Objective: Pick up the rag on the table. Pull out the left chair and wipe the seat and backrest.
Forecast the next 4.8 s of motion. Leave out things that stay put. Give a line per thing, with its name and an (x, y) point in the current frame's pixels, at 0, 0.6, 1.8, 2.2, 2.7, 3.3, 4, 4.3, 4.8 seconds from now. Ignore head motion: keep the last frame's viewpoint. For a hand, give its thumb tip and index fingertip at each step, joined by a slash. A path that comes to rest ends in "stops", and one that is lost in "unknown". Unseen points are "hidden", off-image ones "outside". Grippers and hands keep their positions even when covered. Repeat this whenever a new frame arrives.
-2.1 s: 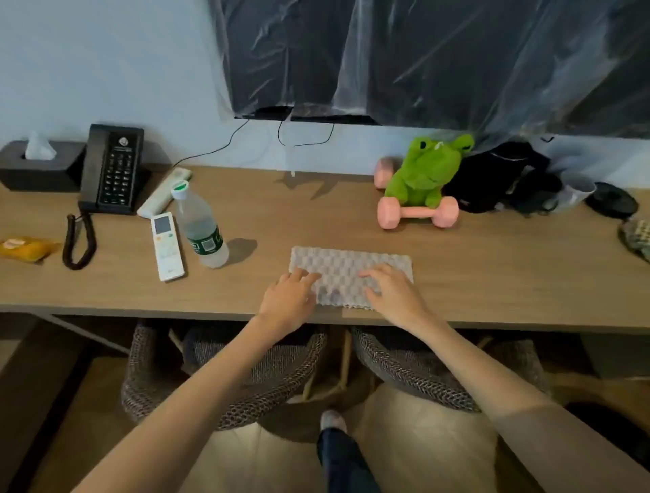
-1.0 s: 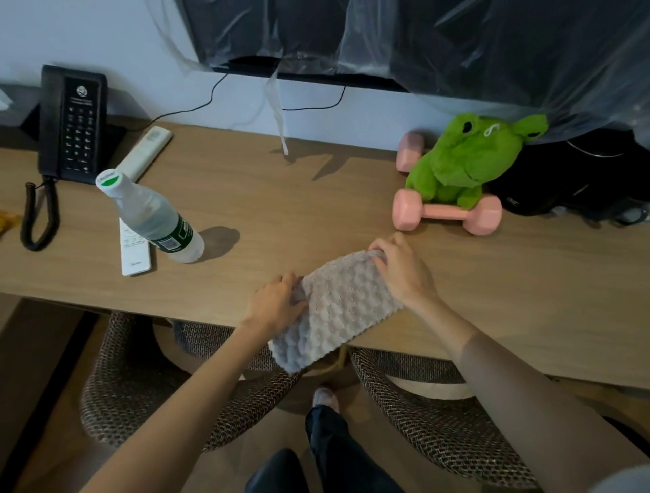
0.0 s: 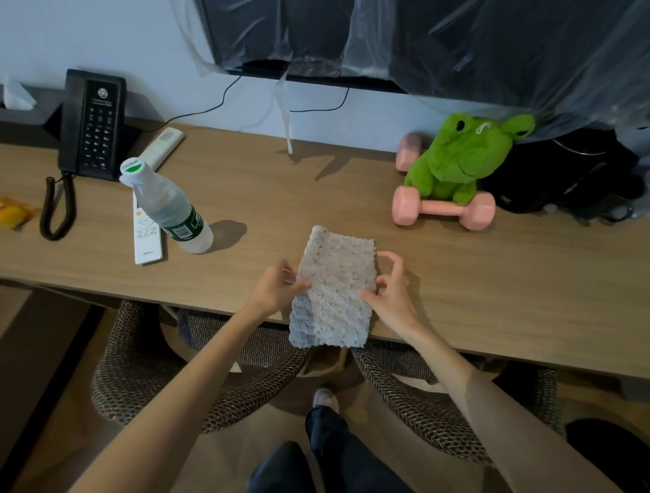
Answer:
light grey textured rag: (334, 288) (285, 341) (221, 449) (229, 428) (219, 442) outside outside outside outside
woven armchair with wooden frame: (208, 354) (208, 354) (208, 354) (202, 349) (205, 352) (168, 454) outside outside outside
left hand: (311, 284)/(298, 273) (251, 327)/(252, 307) (127, 455)/(131, 403) (130, 423)/(149, 381) (113, 434)/(138, 395) outside outside outside outside
right hand: (359, 292)/(377, 255) (311, 340)/(315, 319) (167, 459)/(198, 397) (150, 443)/(173, 398) (153, 454)/(167, 418) outside outside outside outside

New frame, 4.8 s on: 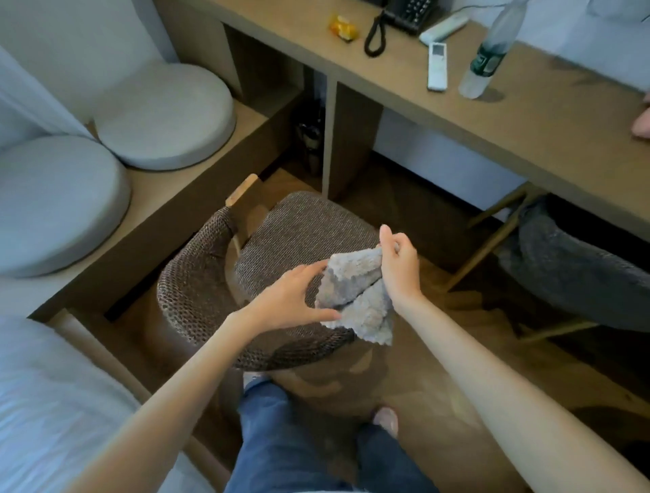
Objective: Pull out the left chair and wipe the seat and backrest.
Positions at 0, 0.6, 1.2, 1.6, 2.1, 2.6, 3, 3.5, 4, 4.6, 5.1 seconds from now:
light grey textured rag: (357, 293) (503, 222) (414, 134) (336, 176) (309, 258) (276, 340) (252, 329) (251, 321) (259, 314) (253, 288) (258, 290)
left hand: (342, 317)/(331, 259) (462, 215)/(468, 202) (403, 130)/(403, 128) (343, 198)/(319, 207) (358, 302)/(344, 338) (339, 336)/(318, 367) (302, 340)/(273, 349) (260, 325)/(243, 334) (257, 322)/(259, 323) (254, 305)/(245, 328) (252, 309)/(255, 319)
right hand: (383, 229)/(378, 251) (507, 179)/(500, 187) (414, 134)/(410, 124) (343, 164)/(343, 164) (308, 251)/(293, 256) (288, 333)/(269, 346) (239, 309)/(232, 317) (239, 300)/(234, 304) (248, 304)/(252, 303) (240, 263)/(224, 245) (248, 262)/(234, 250)

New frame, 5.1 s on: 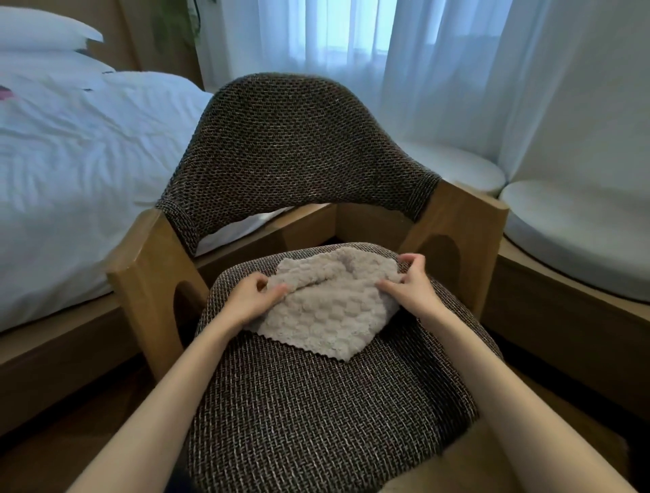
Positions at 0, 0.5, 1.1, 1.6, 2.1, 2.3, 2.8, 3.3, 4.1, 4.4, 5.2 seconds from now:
light grey textured rag: (327, 301) (326, 300) (306, 291) (297, 286) (332, 300) (331, 313) (338, 296) (297, 320) (301, 313) (330, 226) (328, 288)
left hand: (291, 285)/(277, 294) (284, 276)/(277, 278) (256, 242)/(254, 252) (239, 235)/(239, 239) (256, 277)/(241, 273) (270, 291)/(262, 270) (303, 308)/(300, 282) (246, 298)/(247, 287) (259, 288)/(256, 278) (257, 270)/(255, 259) (257, 287)/(251, 273)
right hand: (375, 281)/(395, 261) (387, 276)/(384, 261) (370, 287)/(373, 264) (356, 271)/(354, 268) (380, 268)/(388, 255) (385, 288)/(415, 280) (389, 250)/(396, 248) (295, 285)/(290, 292) (295, 287)/(308, 290) (331, 225)/(340, 217) (311, 285)/(310, 260)

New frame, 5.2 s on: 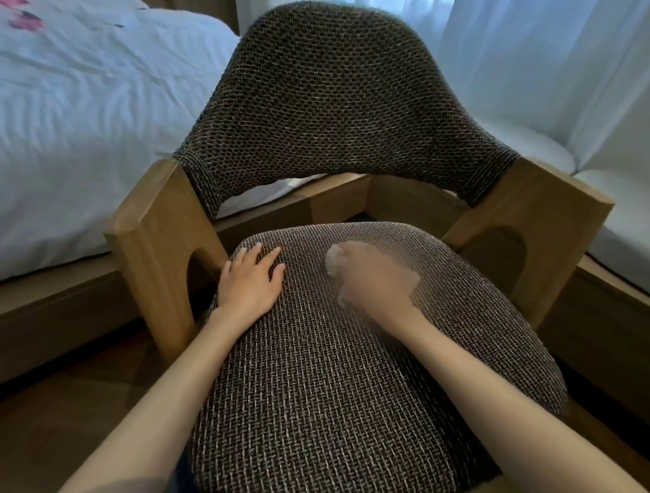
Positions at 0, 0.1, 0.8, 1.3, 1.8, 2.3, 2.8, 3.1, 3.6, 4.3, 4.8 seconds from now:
light grey textured rag: (361, 272) (354, 251) (361, 223) (267, 232) (380, 222) (272, 227) (364, 233) (322, 253) (327, 271) (338, 302) (361, 338)
left hand: (281, 262)/(276, 245) (281, 260)/(275, 244) (276, 259)/(269, 242) (272, 261)/(262, 247) (271, 259)/(262, 245) (271, 262)/(262, 250) (272, 262)/(262, 249) (274, 264)/(263, 248) (278, 271)/(272, 253) (292, 297)/(286, 273) (316, 316)/(312, 289)
right hand: (342, 267)/(343, 238) (345, 248)/(346, 219) (361, 220)/(363, 216) (250, 232)/(256, 222) (379, 216)/(386, 216) (262, 230)/(261, 220) (355, 227)/(355, 223) (317, 251)/(314, 238) (313, 274)/(312, 266) (321, 311)/(324, 299) (344, 348)/(350, 338)

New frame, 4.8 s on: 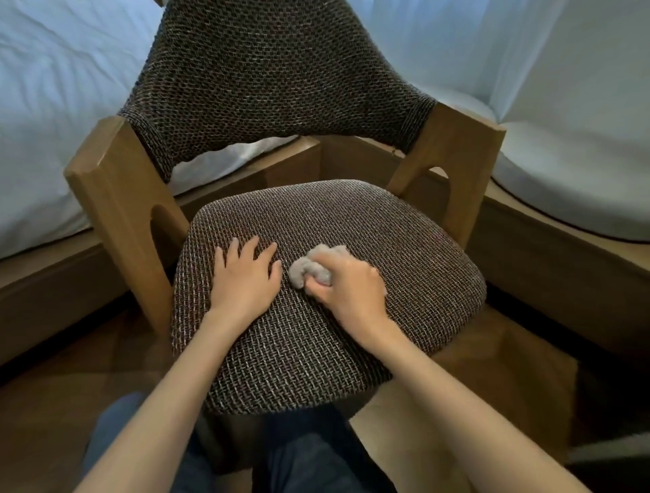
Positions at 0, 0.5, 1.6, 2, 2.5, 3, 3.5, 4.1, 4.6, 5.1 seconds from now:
light grey textured rag: (319, 267) (360, 272) (443, 271) (419, 286) (351, 188) (359, 191) (451, 256) (409, 261) (269, 181) (255, 219)
left hand: (278, 258)/(272, 238) (284, 263)/(279, 243) (284, 266)/(280, 246) (297, 264)/(291, 245) (330, 241)/(332, 224) (325, 234)/(325, 218) (321, 236)/(320, 221) (279, 268)/(281, 247) (237, 271)/(234, 249) (234, 270)/(233, 249)
right hand: (305, 277)/(310, 269) (345, 277)/(350, 271) (436, 272)/(446, 265) (407, 286)/(414, 268) (347, 189)/(349, 178) (363, 185)/(372, 190) (449, 244)/(466, 254) (399, 265)/(402, 253) (252, 182)/(255, 164) (242, 218)/(248, 221)

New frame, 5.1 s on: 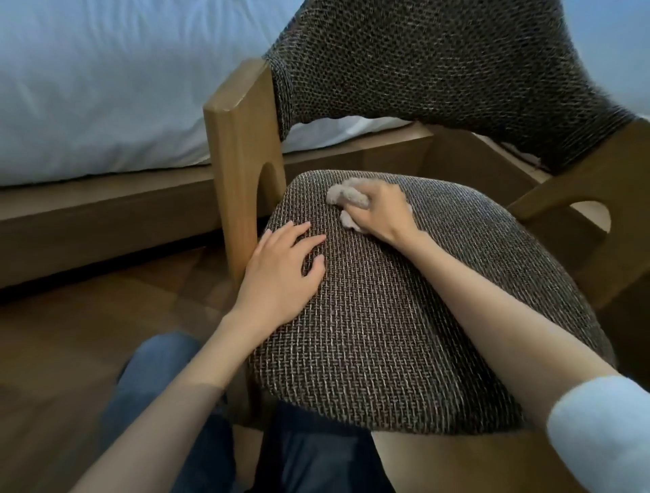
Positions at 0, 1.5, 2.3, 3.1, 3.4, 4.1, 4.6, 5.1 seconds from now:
light grey textured rag: (353, 202) (303, 293) (315, 172) (294, 360) (320, 305) (577, 361) (513, 330) (478, 167)
left hand: (322, 250)/(325, 227) (255, 232)/(227, 189) (241, 231)/(216, 179) (242, 229)/(223, 192) (251, 244)/(216, 206) (406, 284)/(410, 265) (395, 264)/(398, 245) (385, 208)/(387, 194)
right hand: (341, 197)/(345, 201) (295, 292)/(286, 281) (293, 171)/(300, 162) (277, 372)/(265, 364) (311, 298)/(295, 274) (574, 359)/(567, 345) (502, 318)/(498, 299) (479, 156)/(481, 136)

